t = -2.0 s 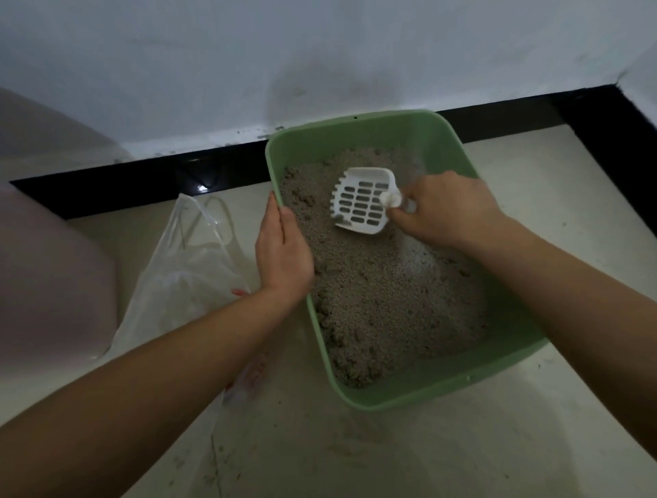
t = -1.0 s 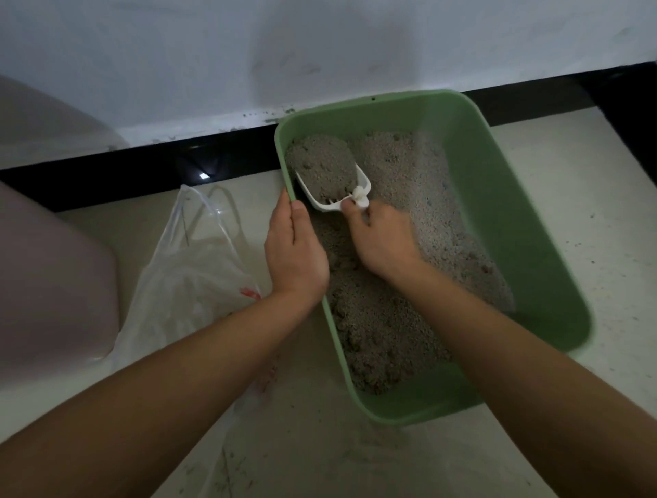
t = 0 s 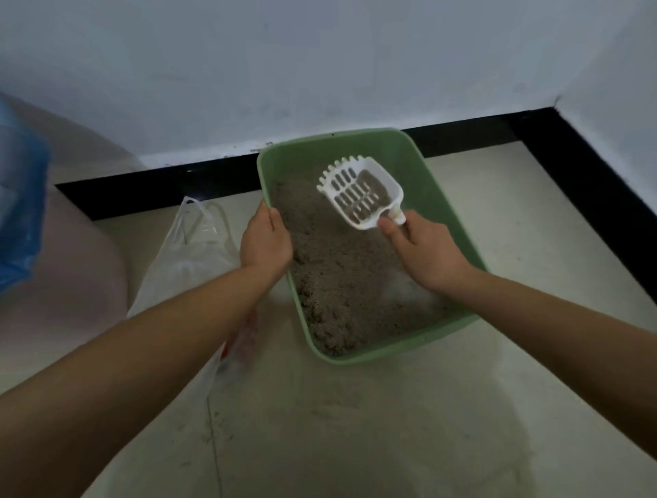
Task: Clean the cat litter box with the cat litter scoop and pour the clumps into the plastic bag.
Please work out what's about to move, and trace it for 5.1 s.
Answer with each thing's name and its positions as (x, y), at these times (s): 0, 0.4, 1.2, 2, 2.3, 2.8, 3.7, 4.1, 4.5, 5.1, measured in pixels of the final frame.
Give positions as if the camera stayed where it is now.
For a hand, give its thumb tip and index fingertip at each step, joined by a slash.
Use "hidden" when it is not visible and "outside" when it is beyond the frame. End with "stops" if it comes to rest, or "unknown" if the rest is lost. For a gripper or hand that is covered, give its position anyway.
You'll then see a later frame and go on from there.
white slotted litter scoop: (365, 195) (362, 279) (348, 287) (219, 281) (330, 212) (327, 261) (316, 207) (362, 227) (383, 248) (353, 293)
translucent plastic bag with red print: (193, 279) (193, 279) (193, 279) (195, 324) (204, 325) (194, 298) stops
left hand: (272, 208)/(277, 206) (287, 246)/(293, 269) (268, 241)/(287, 265) (150, 251)/(161, 258) (211, 213)/(207, 217) (271, 219)/(280, 246) (271, 220)/(278, 246) (280, 229)/(282, 255) (291, 259)/(286, 277) (277, 277)/(295, 290)
right hand: (384, 218)/(400, 240) (383, 298)/(403, 314) (375, 300)/(392, 318) (274, 291)/(257, 261) (362, 235)/(363, 243) (342, 270)/(358, 276) (323, 228)/(326, 244) (382, 264)/(379, 254) (406, 286)/(406, 284) (382, 325)/(380, 321)

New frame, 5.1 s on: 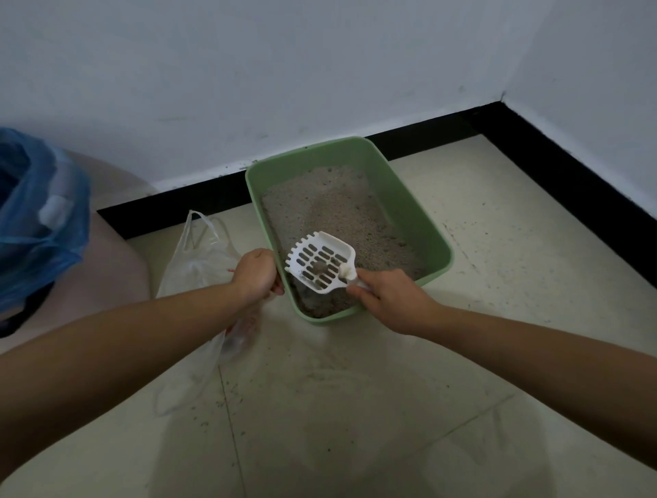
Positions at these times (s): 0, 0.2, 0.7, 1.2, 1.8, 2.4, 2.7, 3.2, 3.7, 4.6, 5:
white slotted litter scoop: (325, 264) (324, 266) (322, 261) (242, 250) (284, 220) (419, 221) (392, 215) (388, 228) (365, 235) (359, 231) (384, 247)
translucent plastic bag with red print: (203, 286) (203, 286) (203, 286) (206, 309) (205, 309) (203, 288) stops
left hand: (265, 261)/(282, 272) (266, 260)/(285, 272) (267, 255)/(284, 268) (166, 257)/(158, 260) (209, 247)/(196, 236) (280, 233)/(261, 231) (275, 237)/(259, 227) (274, 238)/(260, 228) (273, 239)/(259, 227) (272, 234)/(262, 229) (272, 232)/(262, 228)
right hand: (350, 286)/(351, 286) (348, 284)/(352, 284) (346, 281)/(350, 286) (272, 269)/(266, 259) (306, 234)/(317, 218) (424, 215)/(453, 218) (413, 229)/(425, 225) (393, 215)/(421, 204) (379, 225)/(391, 216) (376, 219)/(389, 212) (391, 234)/(413, 225)

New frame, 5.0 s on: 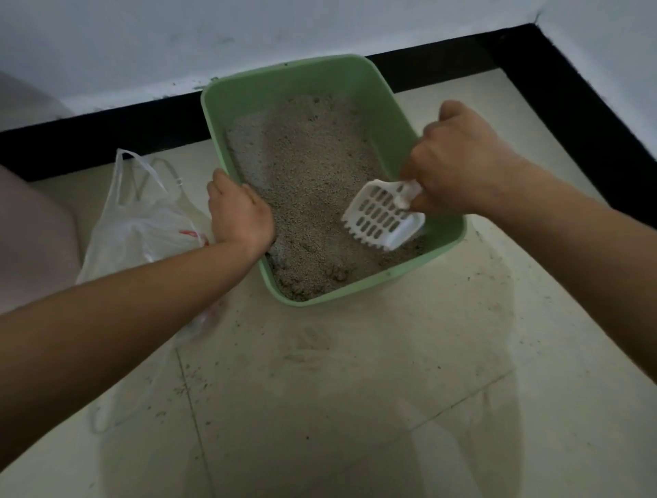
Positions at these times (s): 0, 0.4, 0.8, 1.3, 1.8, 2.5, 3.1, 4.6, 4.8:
white slotted litter scoop: (386, 213) (357, 241) (334, 237) (335, 197) (350, 195) (320, 239) (313, 239) (318, 147) (284, 146)
left hand: (240, 184)/(226, 177) (234, 172)/(226, 175) (229, 171)/(233, 177) (231, 186)/(241, 195) (239, 192)/(242, 212) (236, 195)/(243, 223) (229, 196)/(238, 223) (213, 172)/(217, 188) (231, 190)/(234, 196)
right hand: (397, 197)/(426, 186) (356, 244)/(379, 241) (351, 237)/(355, 242) (367, 213)/(390, 233) (380, 209)/(410, 233) (347, 244)/(368, 255) (343, 243)/(361, 249) (371, 167)/(357, 145) (339, 158)/(318, 139)

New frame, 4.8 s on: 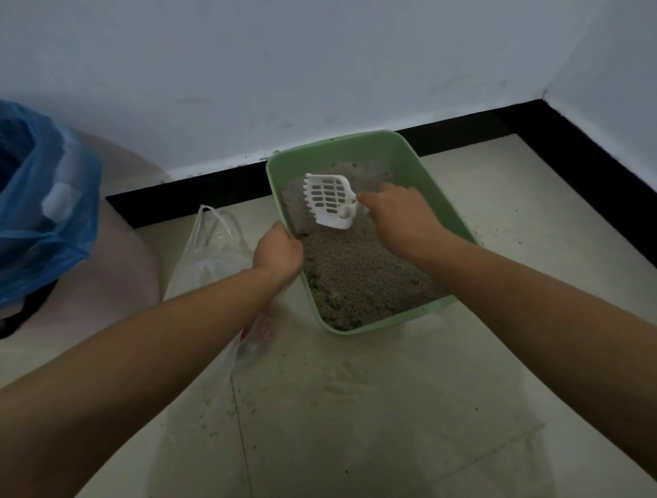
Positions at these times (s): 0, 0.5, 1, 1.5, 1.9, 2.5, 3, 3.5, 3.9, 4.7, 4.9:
white slotted litter scoop: (333, 201) (335, 234) (360, 271) (413, 275) (377, 293) (359, 278) (374, 243) (384, 246) (377, 251) (325, 249) (264, 254)
translucent plastic bag with red print: (214, 287) (214, 287) (214, 287) (214, 287) (214, 287) (214, 287) (214, 287) (214, 287) (214, 287) (219, 313) (217, 311)
left hand: (287, 236)/(289, 241) (288, 228)/(295, 226) (288, 238)/(289, 231) (291, 233)/(284, 222) (290, 231)/(280, 218) (287, 230)/(280, 219) (288, 231)/(285, 222) (289, 229)/(292, 232) (286, 230)/(299, 225) (212, 237)/(208, 224) (184, 251)/(177, 246)
right hand: (378, 211)/(360, 196) (362, 231)/(354, 213) (378, 279)/(368, 246) (420, 273)/(424, 252) (383, 287)/(393, 296) (382, 273)/(379, 276) (406, 246)/(399, 247) (419, 247)/(410, 248) (411, 257)/(402, 254) (360, 250)/(354, 253) (288, 244)/(294, 236)

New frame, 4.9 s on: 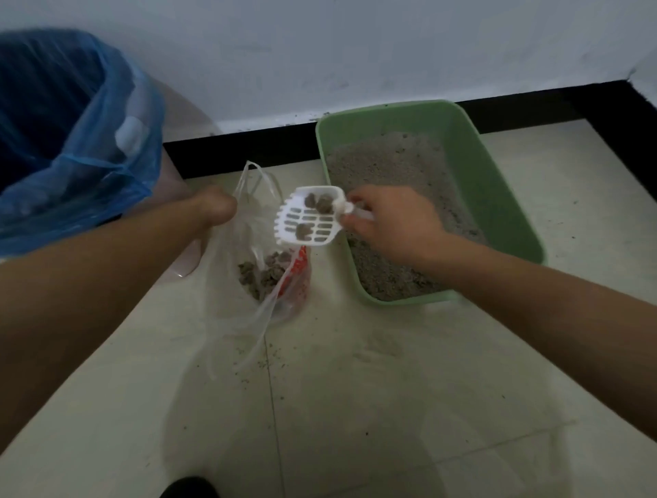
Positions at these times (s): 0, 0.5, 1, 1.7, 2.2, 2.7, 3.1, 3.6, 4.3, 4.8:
white slotted litter scoop: (313, 215) (346, 180) (408, 195) (408, 228) (416, 240) (439, 260) (409, 269) (405, 249) (429, 214) (421, 227)
translucent plastic bag with red print: (259, 267) (257, 268) (267, 250) stops
left hand: (229, 205)/(222, 200) (242, 211)/(240, 221) (326, 178)/(319, 203) (327, 189)/(333, 200) (329, 186)/(329, 197) (330, 186)/(330, 192) (330, 186)/(331, 193) (332, 185)/(333, 193) (334, 197)/(331, 212) (335, 197)/(331, 212)
right hand: (340, 207)/(344, 200) (382, 183)/(376, 167) (435, 194)/(444, 182) (429, 222)/(420, 196) (439, 234)/(428, 215) (449, 250)/(440, 243) (424, 266)/(415, 258) (438, 255)/(428, 241) (462, 230)/(457, 217) (457, 237)/(450, 222)

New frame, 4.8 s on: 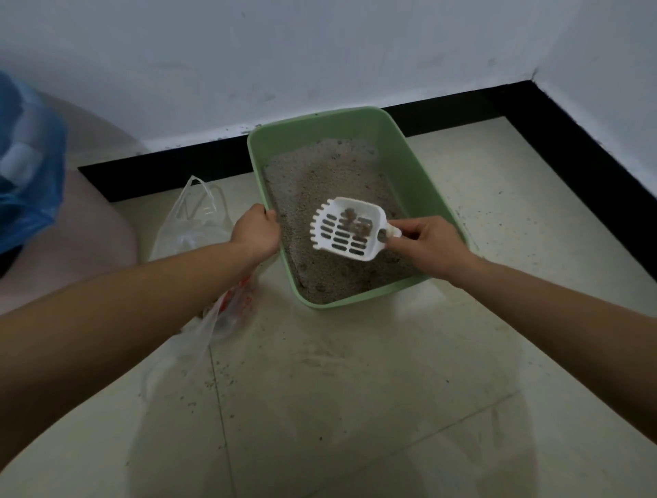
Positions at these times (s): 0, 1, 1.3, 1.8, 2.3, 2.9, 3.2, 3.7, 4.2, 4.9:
white slotted litter scoop: (352, 229) (334, 254) (328, 240) (221, 246) (367, 174) (401, 184) (398, 202) (369, 228) (409, 209) (383, 192)
translucent plastic bag with red print: (200, 273) (200, 273) (201, 286) (193, 284) (199, 255) stops
left hand: (270, 207)/(269, 222) (261, 214)/(269, 226) (196, 218)/(185, 199) (160, 229)/(149, 223) (235, 183)/(223, 188) (290, 182)/(255, 177) stops
right hand: (385, 235)/(378, 221) (368, 253)/(359, 245) (360, 239)/(354, 232) (262, 243)/(250, 234) (387, 171)/(405, 173) (426, 199)/(433, 179) (408, 193)/(415, 185) (395, 223)/(379, 201) (433, 199)/(426, 184) (400, 196)/(409, 189)

